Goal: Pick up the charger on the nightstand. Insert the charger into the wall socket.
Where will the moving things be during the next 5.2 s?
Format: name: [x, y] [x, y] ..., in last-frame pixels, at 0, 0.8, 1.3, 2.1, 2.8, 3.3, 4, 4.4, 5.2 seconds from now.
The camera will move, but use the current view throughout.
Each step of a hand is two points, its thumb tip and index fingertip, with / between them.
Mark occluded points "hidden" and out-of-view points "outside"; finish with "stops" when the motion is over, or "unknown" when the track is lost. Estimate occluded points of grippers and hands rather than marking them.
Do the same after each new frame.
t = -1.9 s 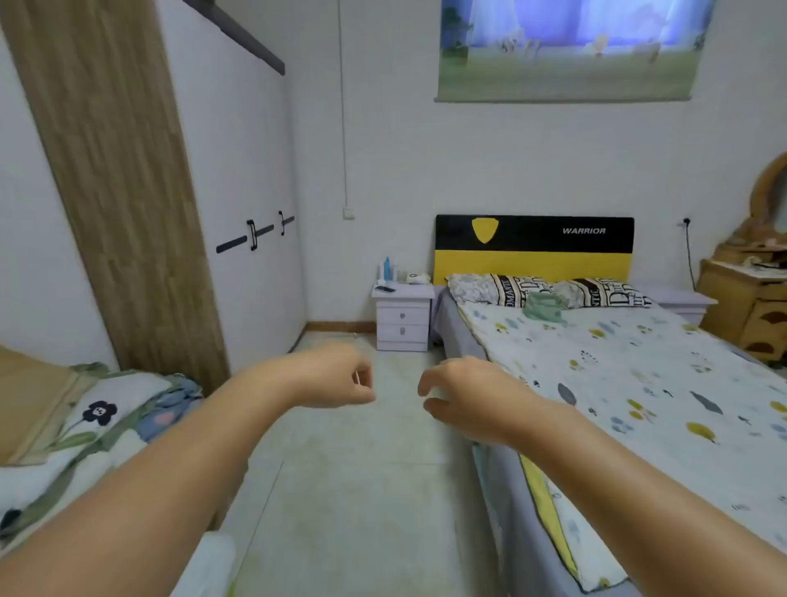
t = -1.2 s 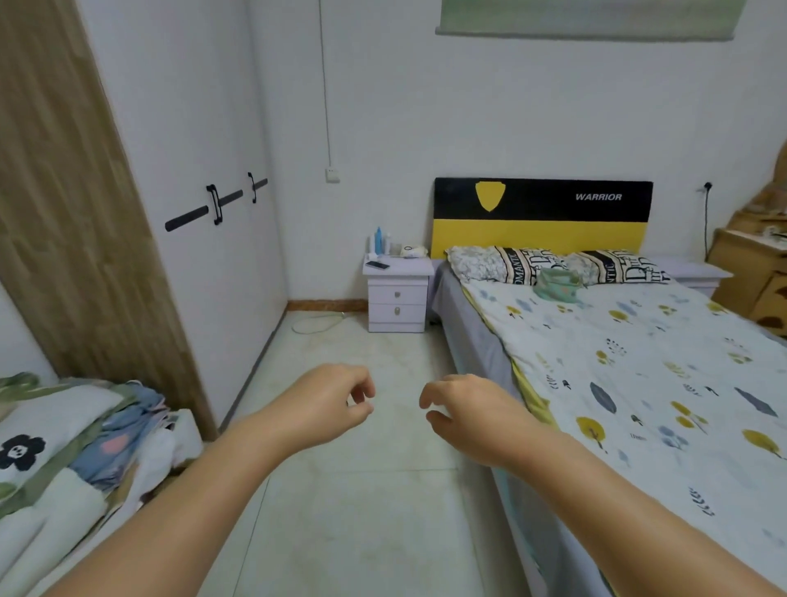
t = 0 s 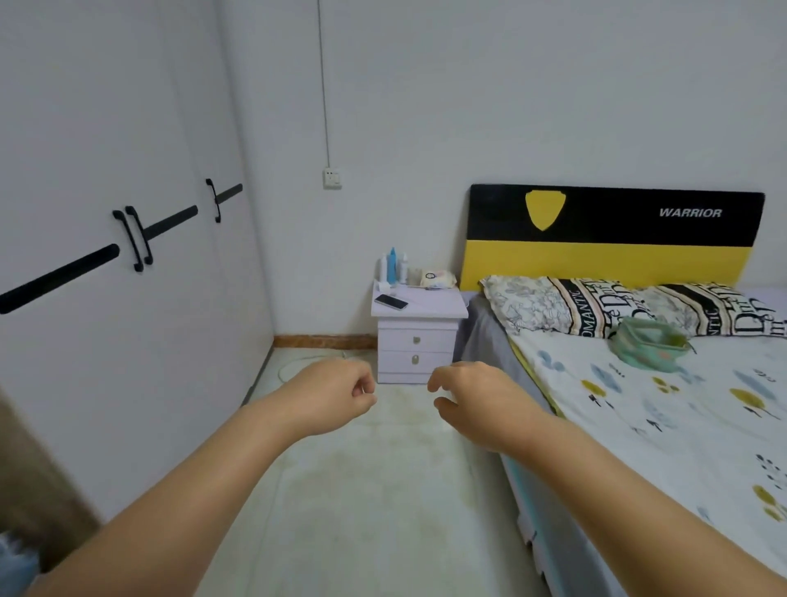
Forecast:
white charger plug: [384, 284] [384, 284] [384, 284] [384, 284] [384, 284] [381, 285] [382, 279] [376, 247] [348, 192]
white charging cable: hidden hidden [472, 307] [472, 307] [472, 307] [472, 307] [466, 297] [449, 279] [381, 239]
left hand: [374, 393]/[374, 393] [395, 264]/[394, 268] [374, 235]/[373, 239] [371, 221]/[370, 225] [366, 250]/[367, 254] [366, 275]/[366, 278] [363, 273]/[364, 276] [360, 252]/[360, 253] [340, 201]/[340, 202]
right hand: [436, 391]/[424, 380] [424, 270]/[420, 272] [394, 234]/[393, 238] [389, 220]/[389, 224] [385, 251]/[384, 255] [383, 281]/[383, 277] [382, 276]/[383, 272] [373, 244]/[377, 241] [344, 189]/[349, 194]

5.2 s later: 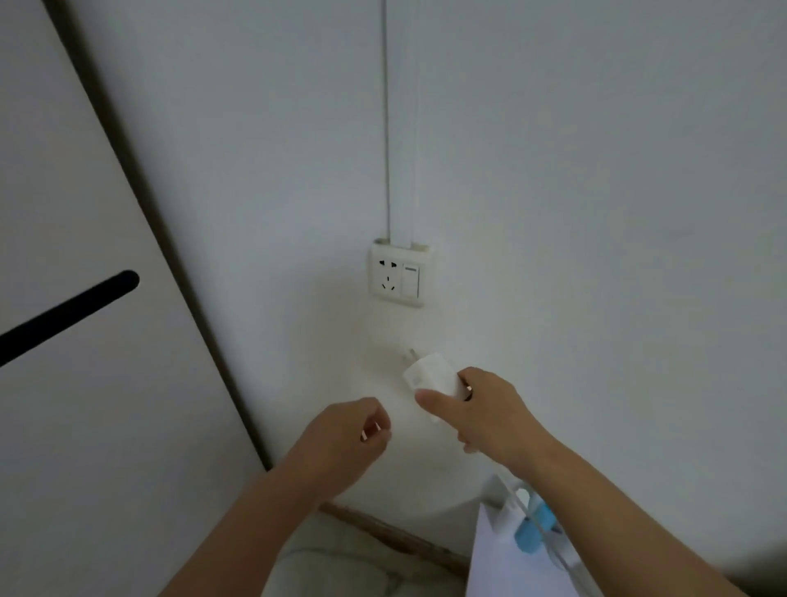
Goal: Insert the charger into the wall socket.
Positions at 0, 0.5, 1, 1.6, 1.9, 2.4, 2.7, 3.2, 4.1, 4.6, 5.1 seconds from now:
white charger plug: [433, 377] [378, 302] [384, 281] [383, 279] [385, 283] [386, 287] [382, 285] [383, 287] [385, 270] [381, 267] [381, 282]
white charging cable: [531, 519] [423, 454] [417, 470] [408, 463] [406, 466] [406, 470] [403, 468] [409, 468] [414, 423] [382, 417] [362, 431]
left hand: [391, 423]/[393, 426] [374, 346]/[373, 330] [374, 334]/[372, 315] [375, 322]/[359, 273] [379, 324]/[363, 278] [385, 312]/[374, 283] [371, 299]/[374, 274] [373, 296]/[376, 278] [371, 278]/[382, 289] [367, 276]/[375, 295] [340, 326]/[361, 327]
right hand: [413, 386]/[439, 387] [359, 302]/[357, 335] [370, 273]/[360, 307] [372, 270]/[349, 301] [373, 270]/[353, 304] [376, 272]/[356, 299] [372, 270]/[358, 301] [373, 270]/[357, 300] [379, 266]/[360, 301] [372, 260]/[359, 306] [373, 297]/[362, 329]

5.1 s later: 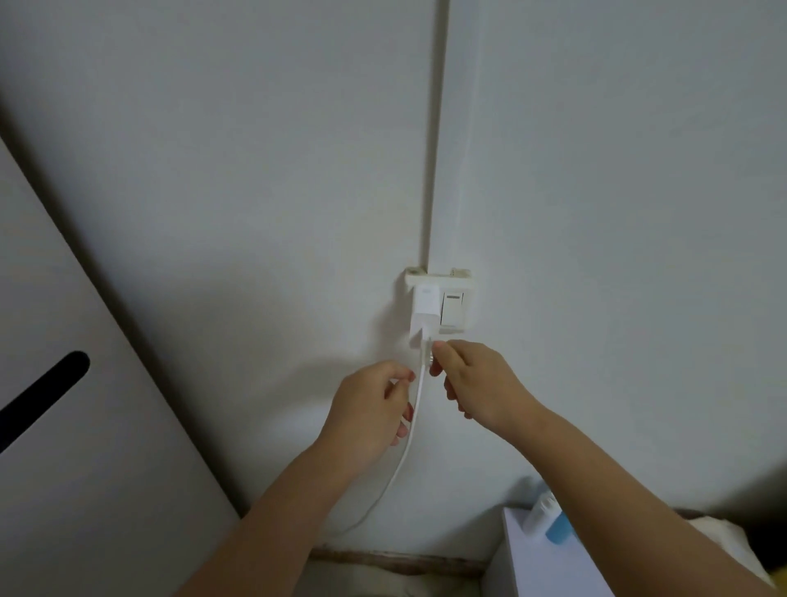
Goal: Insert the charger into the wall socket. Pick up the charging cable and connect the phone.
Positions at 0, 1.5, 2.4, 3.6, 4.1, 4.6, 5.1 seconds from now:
white charging cable: [396, 474] [390, 545] outside outside outside outside outside
left hand: [399, 375]/[418, 371] outside outside outside outside outside outside
right hand: [435, 335]/[433, 375] outside outside outside outside outside outside

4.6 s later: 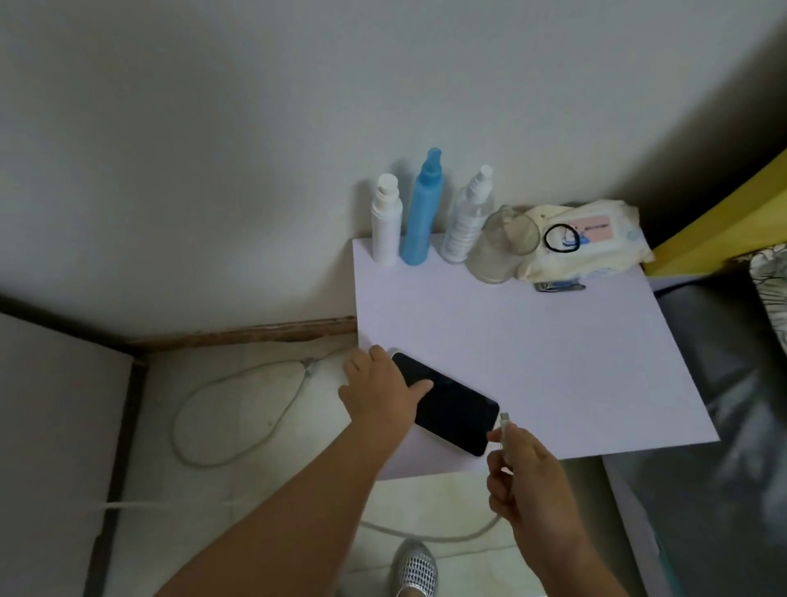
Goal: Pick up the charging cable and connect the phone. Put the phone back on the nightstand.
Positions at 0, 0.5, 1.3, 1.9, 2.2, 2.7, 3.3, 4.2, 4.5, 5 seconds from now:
white charging cable: [209, 506] [376, 522] [342, 497] [321, 483] [304, 463] [319, 474] [334, 476] [452, 498] [260, 451] [255, 460]
smartphone: [443, 402] [403, 397] [348, 362] [351, 366] [360, 351] [372, 356] [398, 366] [433, 349] [430, 355] [431, 362]
left hand: [426, 378]/[379, 360] [385, 381]/[357, 370] [282, 326]/[306, 325] [284, 320]/[310, 319] [291, 303]/[317, 308] [292, 307]/[323, 305] [327, 320]/[357, 327] [387, 317]/[408, 312] [403, 350]/[420, 312] [405, 351]/[424, 317]
right hand: [505, 424]/[480, 441] [487, 408]/[475, 422] [441, 376]/[424, 397] [431, 379]/[423, 410] [434, 371]/[428, 402] [460, 380]/[452, 401] [474, 383]/[455, 373] [466, 357]/[450, 337] [464, 366]/[451, 346] [467, 372]/[454, 356]

